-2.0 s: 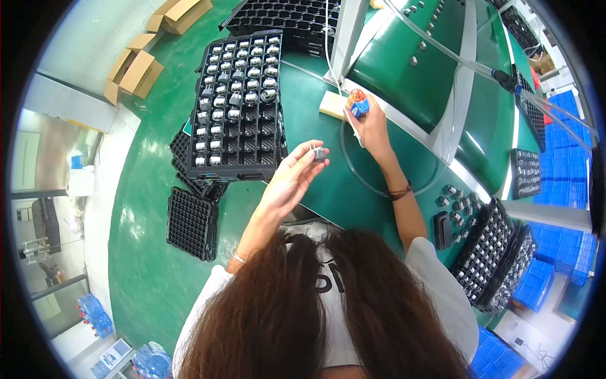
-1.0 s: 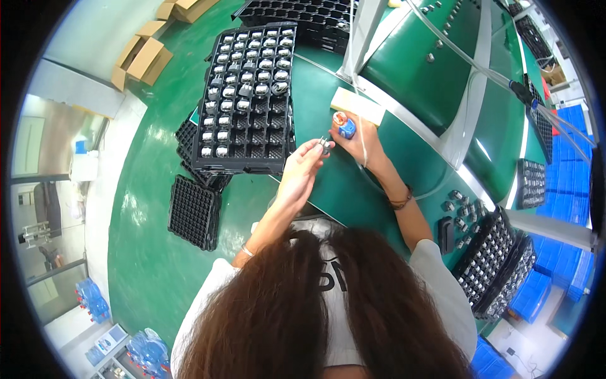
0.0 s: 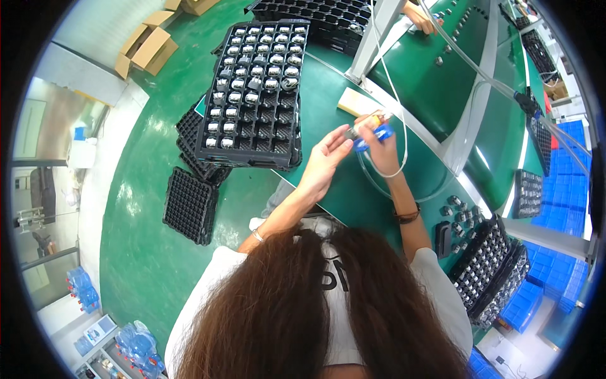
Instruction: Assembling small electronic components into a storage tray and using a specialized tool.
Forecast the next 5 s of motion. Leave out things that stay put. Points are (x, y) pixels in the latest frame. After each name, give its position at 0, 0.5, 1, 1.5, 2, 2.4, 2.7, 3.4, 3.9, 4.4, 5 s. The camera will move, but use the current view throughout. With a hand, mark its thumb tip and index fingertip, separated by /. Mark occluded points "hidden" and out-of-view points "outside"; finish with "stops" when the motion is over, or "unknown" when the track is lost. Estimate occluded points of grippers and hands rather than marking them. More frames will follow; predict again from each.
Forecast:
blue and orange corded tester: (373, 133) (383, 104) (381, 106) (383, 99) (440, 85) (392, 130) (384, 138) (382, 102) (378, 103) (439, 86) (395, 126)
small gray charger plug: (351, 135) hidden hidden hidden hidden (446, 76) stops
small gray charger plug: (252, 97) (256, 95) (260, 93) (339, 143) (347, 147) (364, 135) (363, 139) hidden hidden (442, 73) (438, 77)
small gray charger plug: (290, 83) (290, 83) (290, 83) (290, 83) (290, 83) (290, 83) (290, 83) (292, 82) (300, 75) (357, 154) (367, 128)
left hand: (349, 141)/(349, 131) (260, 100)/(257, 89) (252, 90)/(255, 91) (328, 140)/(336, 138) (339, 146)/(344, 138) (361, 142)/(360, 129) (360, 146)/(360, 134) (295, 92)/(292, 74) (297, 78)/(302, 72) (352, 144)/(366, 143) (365, 131)/(367, 122)
right hand: (364, 126)/(362, 120) (368, 111)/(384, 99) (364, 121)/(387, 101) (371, 99)/(385, 92) (430, 80)/(440, 82) (391, 120)/(382, 116) (375, 133)/(370, 126) (367, 106)/(384, 97) (368, 118)/(389, 100) (429, 80)/(436, 82) (396, 114)/(390, 110)

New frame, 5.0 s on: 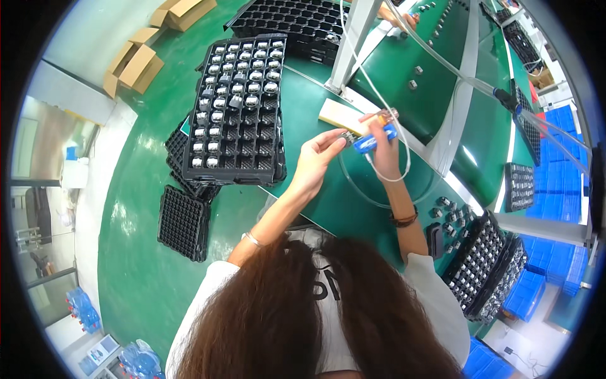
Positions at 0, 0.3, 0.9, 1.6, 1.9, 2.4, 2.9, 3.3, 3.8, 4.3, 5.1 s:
blue and orange corded tester: (376, 134) (367, 143) (369, 120) (360, 110) (361, 110) (356, 109) (421, 85) (418, 85) (435, 97) (367, 152) (368, 111)
small gray charger plug: (347, 138) (346, 145) (346, 121) hidden hidden hidden hidden hidden (407, 77) stops
small gray charger plug: (212, 162) (212, 162) (212, 162) (212, 162) (212, 162) (213, 160) (218, 158) (203, 167) (255, 165) (345, 151) hidden
left hand: (345, 141)/(347, 132) (342, 146)/(345, 136) (333, 141)/(336, 128) (221, 165)/(224, 155) (205, 164)/(204, 154) (210, 166)/(213, 161) (206, 154)/(215, 151) (192, 165)/(200, 157) (252, 166)/(258, 149) (343, 157)/(339, 136) (202, 167)/(197, 157)
right hand: (375, 122)/(369, 118) (363, 134)/(357, 129) (365, 113)/(361, 110) (350, 123)/(366, 102) (379, 126)/(389, 112) (341, 122)/(359, 95) (412, 77)/(415, 80) (410, 80)/(418, 78) (435, 88)/(435, 88) (361, 146)/(358, 136) (352, 118)/(371, 102)

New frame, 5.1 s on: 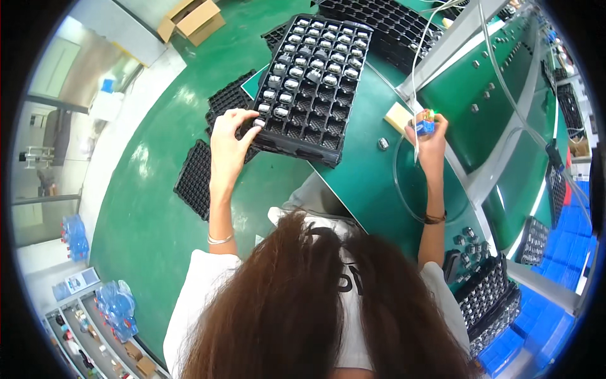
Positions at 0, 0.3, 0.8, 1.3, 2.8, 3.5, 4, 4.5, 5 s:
blue and orange corded tester: (425, 123) (416, 121) (424, 116) (474, 114) (422, 120) (423, 112) (477, 115) (424, 151) (420, 124)
small gray charger plug: (259, 123) (251, 122) (338, 155) (393, 154) hidden hidden (477, 102) (473, 108) (473, 108)
small gray charger plug: (280, 112) (280, 112) (280, 112) (280, 112) (278, 113) (383, 152) (401, 152) (414, 144) hidden
left hand: (258, 129)/(255, 117) (253, 128)/(252, 123) (324, 137)/(336, 143) (391, 152)/(397, 146) (277, 114)/(276, 102) (358, 134)/(369, 138) (387, 146)/(395, 143) (402, 146)/(404, 133) (361, 135)/(360, 112)
right hand: (410, 126)/(430, 116) (422, 144)/(439, 133) (415, 111)/(425, 110) (466, 107)/(474, 111) (412, 128)/(433, 119) (411, 113)/(422, 107) (471, 107)/(481, 109) (429, 140)/(419, 135) (415, 117)/(416, 120)

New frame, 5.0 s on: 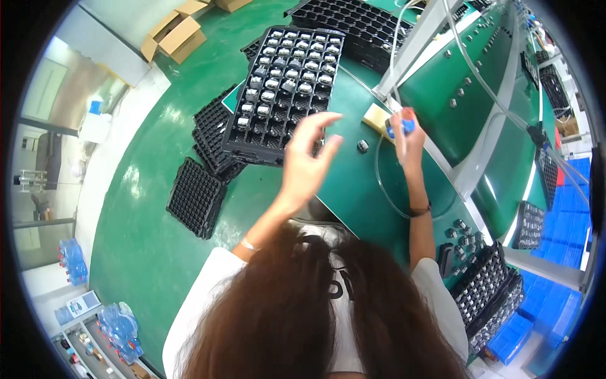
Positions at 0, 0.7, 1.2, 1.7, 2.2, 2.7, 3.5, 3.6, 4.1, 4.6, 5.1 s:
blue and orange corded tester: (401, 124) (398, 121) (458, 107) (450, 122) (408, 153) (403, 119) (397, 120) (397, 120) (444, 112) (466, 115) (411, 152)
small gray charger plug: (263, 110) (264, 103) (370, 149) (389, 145) (391, 151) hidden hidden hidden hidden (462, 99) (462, 99)
small gray charger plug: (242, 121) (242, 121) (242, 121) (242, 121) (242, 121) (242, 121) (242, 122) (239, 121) (244, 115) (382, 144) (393, 146)
left hand: (339, 139)/(337, 117) (258, 109)/(257, 105) (360, 139)/(369, 142) (383, 144)/(388, 135) (385, 155)/(384, 135) (284, 126)/(283, 111) (238, 125)/(240, 112) (237, 126)/(239, 118) (238, 112)/(247, 108) (373, 143)/(377, 137) (388, 146)/(389, 139)
right hand: (396, 117)/(397, 120) (386, 133)/(405, 116) (451, 100)/(458, 102) (449, 113)/(446, 110) (402, 146)/(397, 139) (392, 117)/(400, 117) (402, 141)/(414, 129) (396, 137)/(410, 123) (433, 106)/(439, 107) (454, 104)/(459, 106) (410, 143)/(403, 137)

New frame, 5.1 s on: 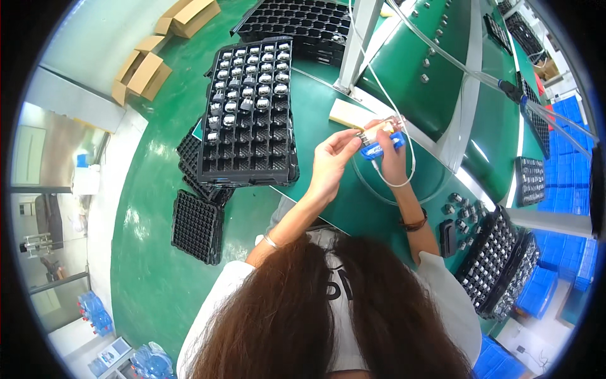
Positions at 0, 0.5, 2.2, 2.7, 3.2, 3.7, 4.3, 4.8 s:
blue and orange corded tester: (383, 140) (385, 142) (350, 110) (365, 118) (415, 90) (435, 78) (379, 143) (375, 111)
small gray charger plug: (364, 138) (365, 142) hidden hidden hidden hidden (425, 74) (425, 74)
small gray charger plug: (212, 136) (212, 136) (212, 136) (204, 136) (312, 148) (352, 138) (357, 142) hidden
left hand: (358, 140)/(359, 131) (357, 141)/(359, 135) (130, 131)/(125, 113) (201, 140)/(199, 139) (302, 147)/(307, 142) (346, 142)/(352, 134) (357, 150)/(357, 138) (239, 120)/(232, 107)
right hand: (380, 131)/(372, 126) (386, 130)/(377, 126) (464, 150)/(474, 133) (356, 131)/(375, 106) (405, 81)/(411, 80) (427, 72)/(437, 72) (376, 134)/(369, 131) (363, 110)/(372, 106)

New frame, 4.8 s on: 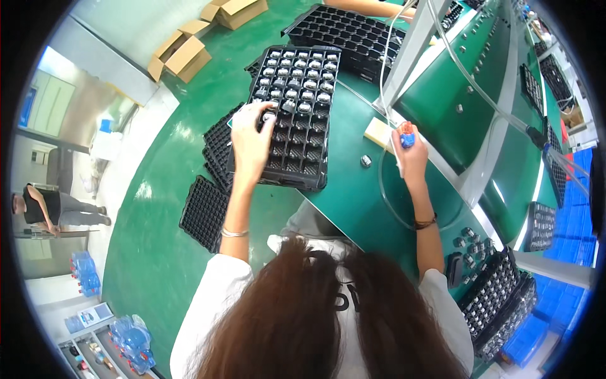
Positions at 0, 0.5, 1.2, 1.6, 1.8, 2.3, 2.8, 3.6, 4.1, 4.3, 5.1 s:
blue and orange corded tester: (406, 135) (396, 136) (461, 119) (466, 120) (458, 129) (406, 162) (399, 131) (411, 121) (462, 116) (465, 124) (402, 160)
small gray charger plug: (268, 117) (260, 112) (369, 161) (390, 153) (391, 148) (387, 158) hidden hidden hidden (462, 106) (462, 106)
small gray charger plug: (305, 107) (305, 107) (305, 107) (305, 107) (305, 107) (305, 107) (304, 107) (374, 161) (383, 161) (392, 155) (383, 156)
left hand: (277, 120)/(273, 106) (257, 112)/(258, 112) (358, 152)/(368, 159) (381, 153)/(389, 148) (382, 152)/(387, 144) (383, 161)/(385, 151) (299, 114)/(298, 105) (366, 153)/(376, 153) (378, 159)/(384, 152) (384, 156)/(388, 150) (380, 162)/(380, 144)
right hand: (395, 132)/(403, 129) (401, 164)/(419, 143) (454, 113)/(461, 114) (460, 113)/(468, 114) (456, 120)/(455, 119) (401, 154)/(397, 145) (386, 131)/(397, 127) (399, 118)/(408, 113) (452, 109)/(460, 109) (458, 112)/(463, 112) (400, 150)/(391, 149)

